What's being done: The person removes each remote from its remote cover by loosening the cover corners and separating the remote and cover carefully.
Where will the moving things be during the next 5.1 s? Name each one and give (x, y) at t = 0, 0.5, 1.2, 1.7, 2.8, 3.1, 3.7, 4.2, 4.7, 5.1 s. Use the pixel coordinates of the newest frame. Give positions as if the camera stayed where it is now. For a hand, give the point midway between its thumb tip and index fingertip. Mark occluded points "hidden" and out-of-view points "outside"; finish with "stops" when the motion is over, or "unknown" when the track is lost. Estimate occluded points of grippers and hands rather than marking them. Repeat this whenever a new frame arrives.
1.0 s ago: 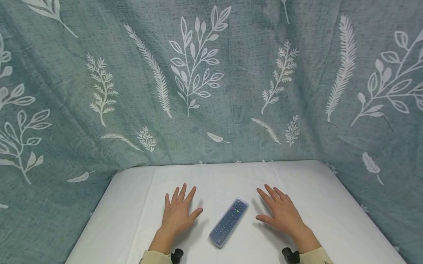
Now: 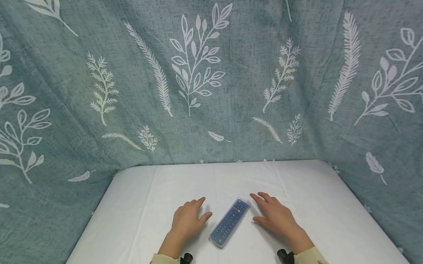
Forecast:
black remote control: (230, 222) (230, 222) (230, 222) (231, 222) (231, 207) (230, 204) (231, 206) stops
translucent silicone remote cover: (230, 222) (230, 222) (230, 222) (231, 222) (231, 207) (230, 204) (231, 206) stops
left hand: (213, 203) (222, 209) (233, 224) (231, 223) (233, 214) (232, 209) (234, 205) (231, 198) stops
right hand: (255, 203) (251, 205) (250, 207) (250, 206) (244, 189) (237, 194) (239, 194) (239, 194) (239, 198) (240, 199)

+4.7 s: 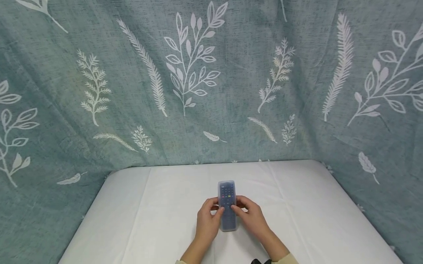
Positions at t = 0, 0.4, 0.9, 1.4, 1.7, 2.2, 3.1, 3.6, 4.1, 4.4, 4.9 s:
right hand: (235, 199) (236, 200) (237, 198) (236, 198) (234, 200) (233, 201) (239, 192) (238, 190) (239, 188) (239, 185) (234, 189)

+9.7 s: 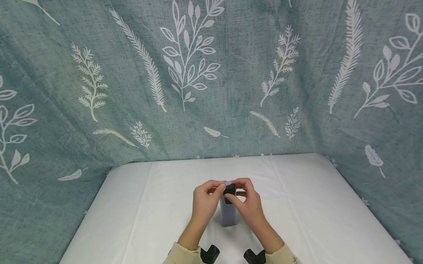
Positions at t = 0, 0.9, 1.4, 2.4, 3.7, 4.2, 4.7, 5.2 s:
left hand: (230, 182) (228, 182) (227, 185) (226, 191) (227, 198) stops
right hand: (233, 186) (234, 187) (234, 189) (239, 194) (240, 196) stops

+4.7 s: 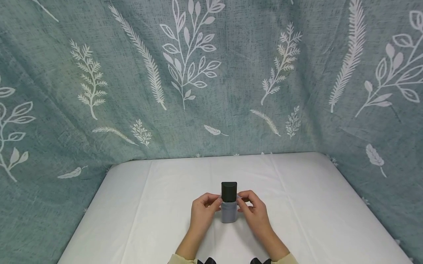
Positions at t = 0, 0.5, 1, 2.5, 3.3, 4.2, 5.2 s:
left hand: (226, 196) (225, 198) (225, 199) (225, 204) (227, 203) (225, 206) (224, 209)
right hand: (241, 196) (241, 197) (241, 198) (242, 205) stops

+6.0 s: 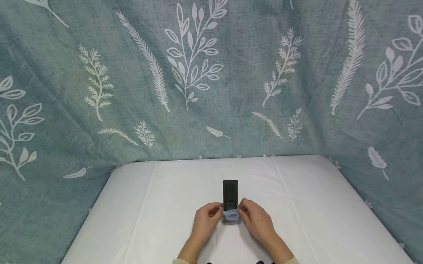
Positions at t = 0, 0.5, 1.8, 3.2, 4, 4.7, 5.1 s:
black remote control: (230, 202) (230, 202) (234, 197) (236, 200) stops
translucent silicone remote cover: (231, 216) (231, 216) (223, 209) (216, 199) (221, 201) (219, 202) (214, 201)
left hand: (228, 205) (232, 208) (233, 204) (224, 202) (230, 204) (224, 200) (218, 194)
right hand: (242, 207) (242, 208) (241, 199) (250, 189) (256, 193) stops

